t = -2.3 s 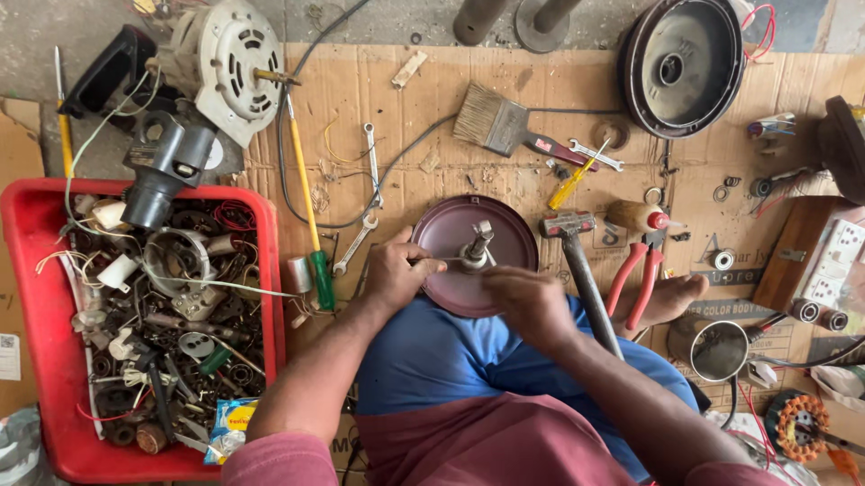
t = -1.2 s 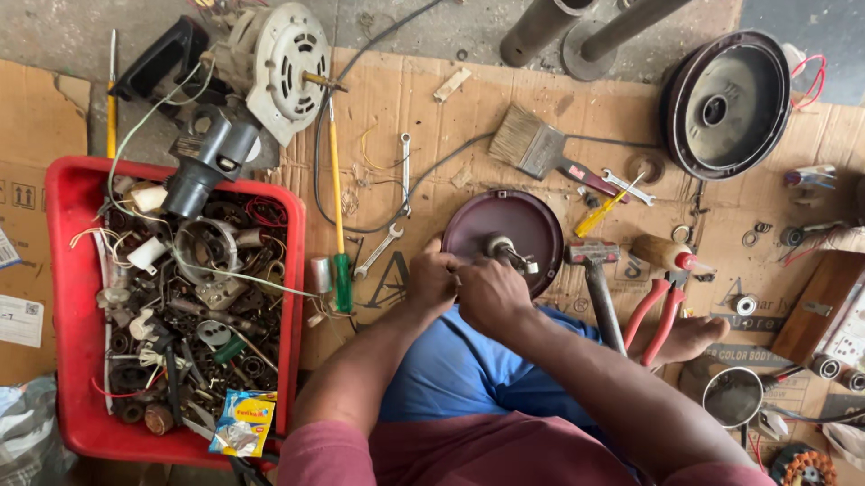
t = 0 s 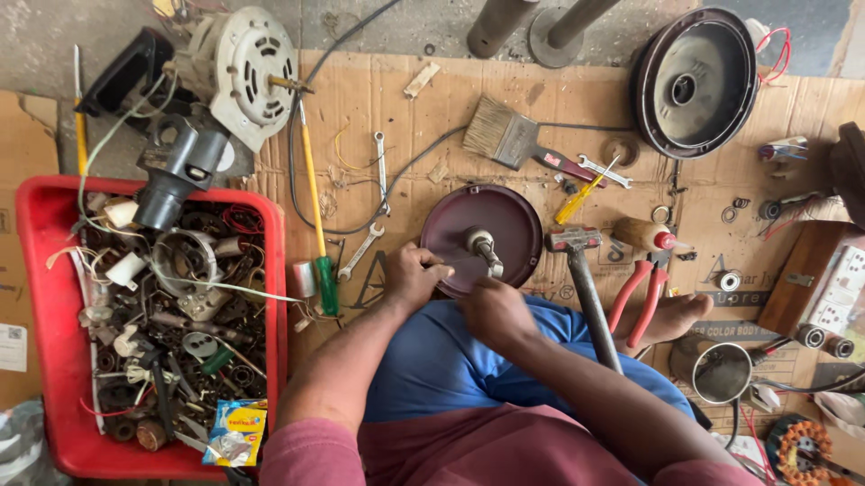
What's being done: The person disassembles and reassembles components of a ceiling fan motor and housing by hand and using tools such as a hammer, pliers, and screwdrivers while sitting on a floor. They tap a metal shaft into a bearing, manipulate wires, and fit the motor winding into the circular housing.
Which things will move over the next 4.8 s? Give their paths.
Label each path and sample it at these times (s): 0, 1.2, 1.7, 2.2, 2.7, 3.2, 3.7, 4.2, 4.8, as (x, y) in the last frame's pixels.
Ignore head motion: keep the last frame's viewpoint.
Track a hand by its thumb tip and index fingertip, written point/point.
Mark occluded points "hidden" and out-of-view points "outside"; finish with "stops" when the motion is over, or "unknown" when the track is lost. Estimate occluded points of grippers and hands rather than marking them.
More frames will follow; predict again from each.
maroon round fan cover: (481, 240) (481, 240) (481, 240) (486, 229) (533, 274) (602, 371) (665, 406) (602, 315) (589, 291)
metal bearing puller with cross rods: (487, 252) (485, 247) (485, 231) (482, 250) (499, 248) (514, 245) (517, 246) (497, 226) (480, 236)
left hand: (447, 270)/(437, 263) (447, 263)/(436, 258) (451, 257)/(430, 212) (462, 268)/(439, 181) (463, 270)/(444, 183) (492, 283)/(441, 198) (518, 293)/(481, 278) (513, 293)/(435, 249) (498, 302)/(422, 241)
right hand: (454, 306)/(469, 309) (504, 282)/(505, 275) (527, 235)/(519, 228) (488, 210)/(481, 214) (506, 219)/(506, 187) (507, 281)/(502, 249) (549, 253)/(554, 241) (536, 224)/(526, 227) (489, 195)/(490, 195)

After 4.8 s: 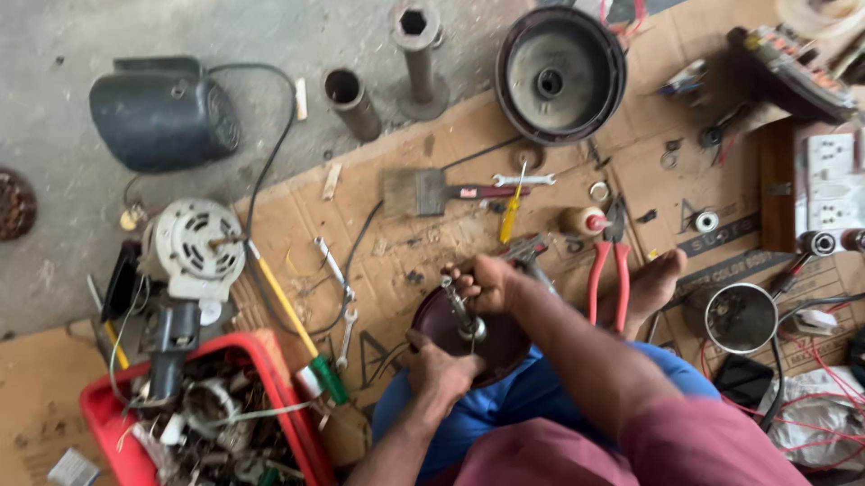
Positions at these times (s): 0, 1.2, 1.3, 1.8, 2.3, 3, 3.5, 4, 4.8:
maroon round fan cover: (470, 335) (455, 336) (455, 339) (463, 332) (463, 346) (464, 408) (472, 403) (484, 427) (454, 417)
metal bearing puller with cross rods: (459, 306) (454, 305) (454, 309) (459, 316) (475, 339) (464, 429) (466, 407) (483, 419) (463, 409)
left hand: (478, 361)/(399, 336) (458, 352)/(404, 346) (461, 350)/(405, 348) (476, 362)/(397, 340) (469, 378)/(392, 342) (419, 445)/(404, 334) (446, 402)/(398, 315) (439, 436)/(447, 312) (417, 420)/(418, 290)
right hand: (451, 270)/(451, 269) (467, 275)/(455, 282) (472, 276)/(458, 286) (431, 295)/(461, 297) (451, 318)/(473, 323) (453, 467)/(453, 433) (439, 427)/(455, 393) (504, 485)/(495, 434) (516, 375)/(470, 338)

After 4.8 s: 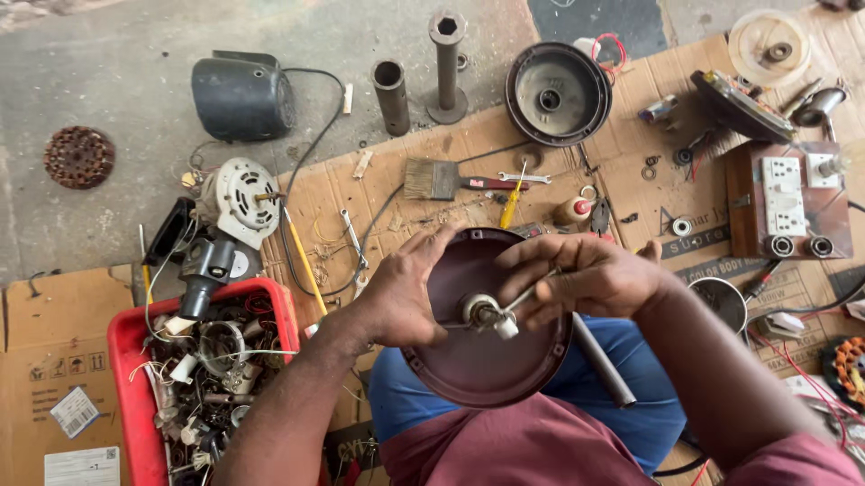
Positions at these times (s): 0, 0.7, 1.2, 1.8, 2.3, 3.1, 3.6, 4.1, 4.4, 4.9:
maroon round fan cover: (484, 317) (485, 283) (478, 384) (489, 279) (490, 389) (469, 370) (470, 296) (479, 340) (461, 331) (472, 320)
metal bearing puller with cross rods: (491, 317) (506, 276) (482, 382) (501, 272) (494, 381) (471, 364) (493, 290) (486, 339) (467, 326) (496, 327)
left hand: (446, 335)/(458, 217) (480, 298)/(422, 216) (444, 379)/(537, 319) (454, 306)/(432, 204) (472, 372)/(546, 296) (436, 355)/(518, 295) (430, 316)/(429, 212) (437, 342)/(487, 259) (432, 329)/(474, 243) (434, 331)/(442, 233)
right hand: (540, 284)/(500, 259) (540, 247)/(517, 246) (490, 414)/(476, 381) (576, 271)/(505, 249) (529, 455)/(478, 399) (529, 442)/(499, 424) (574, 271)/(546, 246) (489, 408)/(482, 394) (526, 398)/(470, 345) (564, 263)/(492, 266)

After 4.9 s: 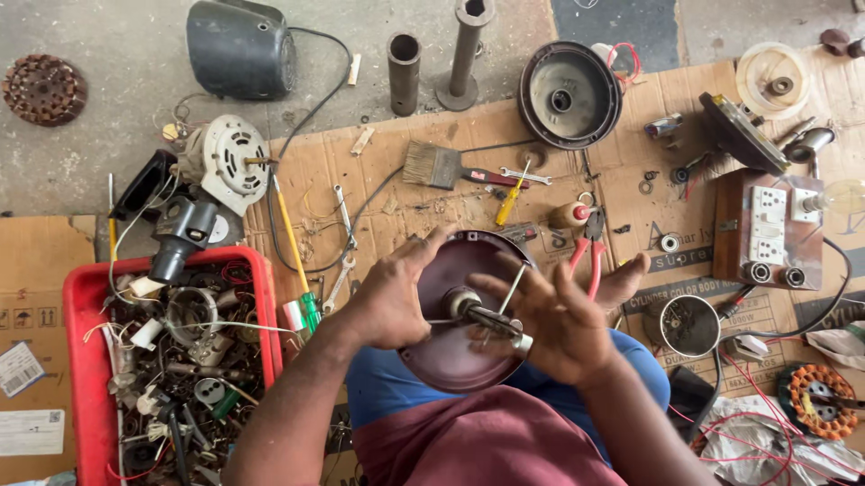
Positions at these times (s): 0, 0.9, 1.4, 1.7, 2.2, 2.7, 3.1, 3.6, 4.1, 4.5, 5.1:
maroon round fan cover: (466, 311) (463, 307) (458, 369) (481, 301) (498, 326) (492, 315) (507, 270) (497, 262) (481, 270) (456, 253) (438, 261)
metal bearing puller with cross rods: (491, 321) (494, 320) (468, 378) (492, 314) (506, 353) (507, 331) (512, 265) (522, 258) (500, 279) (476, 268) (448, 253)
left hand: (425, 317)/(447, 217) (423, 321)/(443, 231) (445, 323)/(464, 307) (427, 315)/(418, 226) (451, 326)/(501, 250) (479, 304)/(513, 251) (465, 300)/(462, 204) (476, 296)/(421, 243) (470, 303)/(412, 263) (429, 287)/(394, 227) (423, 286)/(385, 241)
right hand: (573, 265)/(494, 258) (540, 276)/(494, 286) (510, 452)/(463, 431) (501, 366)/(501, 345) (498, 428)/(517, 383) (522, 414)/(520, 383) (627, 227)/(519, 231) (565, 220)/(553, 233) (528, 269)/(524, 272) (507, 276)/(499, 259) (481, 201)/(452, 227)

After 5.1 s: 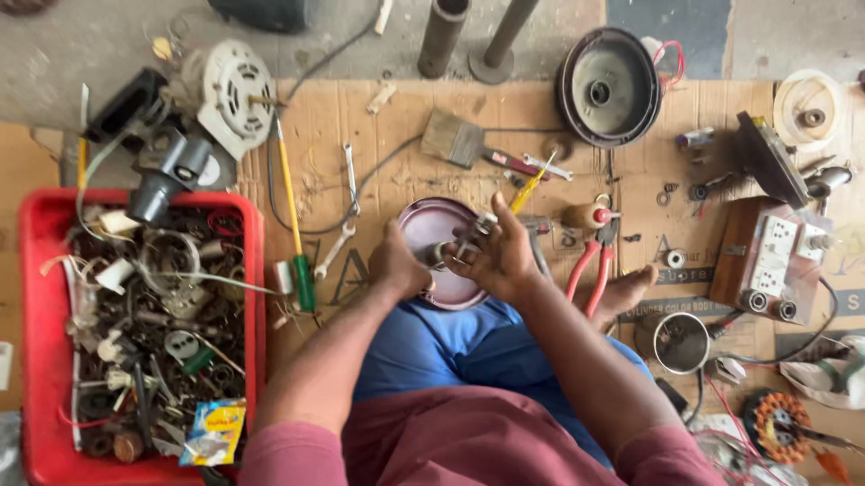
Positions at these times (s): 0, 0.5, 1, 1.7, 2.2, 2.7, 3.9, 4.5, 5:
maroon round fan cover: (443, 252) (433, 235) (429, 234) (398, 227) (376, 198) (396, 184) (415, 213) (408, 208) (391, 192)
metal bearing puller with cross rods: (457, 247) (437, 237) (439, 237) (422, 212) (407, 210) (434, 197) (408, 189) (416, 179) (402, 179)
hammer with metal handle: hidden (560, 323) (571, 343) (575, 364) (556, 376) (561, 336) (603, 317) (665, 300) (618, 325)
left hand: (424, 276)/(392, 223) (446, 281)/(408, 214) (463, 226)/(446, 233) (448, 181)/(431, 195) (427, 167)/(418, 175) (441, 196)/(437, 198) (430, 172)/(424, 201) (444, 161)/(429, 186) (431, 198)/(420, 175)
right hand: (502, 201)/(466, 221) (522, 271)/(548, 250) (532, 269)/(529, 256) (557, 325)/(533, 324) (523, 278)/(519, 286) (530, 291)/(527, 301) (591, 277)/(569, 284) (622, 294)/(606, 303) (599, 286)/(584, 270)

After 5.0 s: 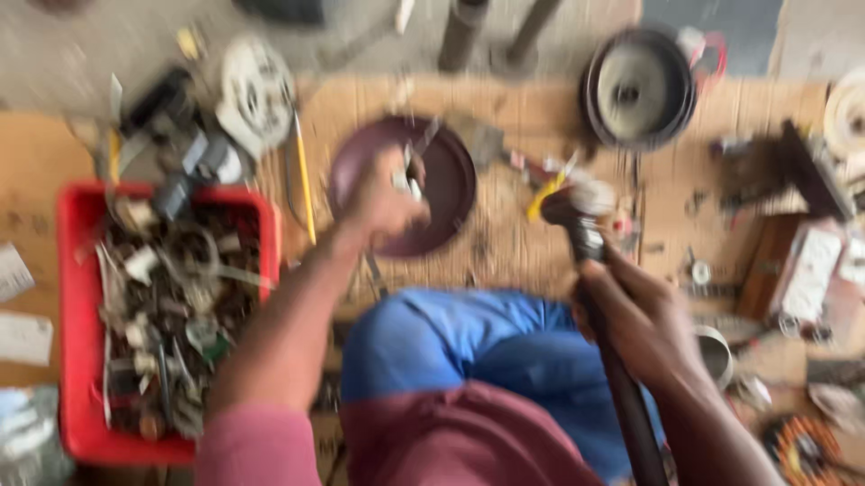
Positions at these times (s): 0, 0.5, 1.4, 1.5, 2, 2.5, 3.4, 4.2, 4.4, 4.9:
maroon round fan cover: (403, 185) (366, 171) (342, 159) (342, 159) (342, 159) (342, 159) (324, 184) (332, 180) stops
metal bearing puller with cross rods: (408, 177) (422, 174) (387, 279) (384, 286) (385, 318) hidden hidden hidden hidden hidden
hammer with metal handle: (616, 344) (566, 354) (533, 372) stops
fan housing with copper stator winding: (816, 171) (816, 171) (816, 171) (816, 171) (816, 171) (816, 171) (816, 171) outside outside (475, 287)
left hand: (436, 196)/(426, 173) (441, 192)/(440, 188) (336, 262)/(352, 264) (332, 268)/(348, 271) (251, 360)/(345, 313) (184, 406)/(193, 389) (353, 219)/(363, 218) (377, 267)/(359, 259) (483, 276)/(458, 247) (456, 300)/(447, 275)
right hand: (606, 295)/(592, 277) (537, 296)/(546, 274) (471, 317)/(477, 255) (431, 331)/(435, 251) (441, 305)/(428, 269) (411, 317)/(403, 269) (726, 390)/(714, 382) outside/(862, 212) (864, 265)/(854, 238) (547, 344)/(537, 322)

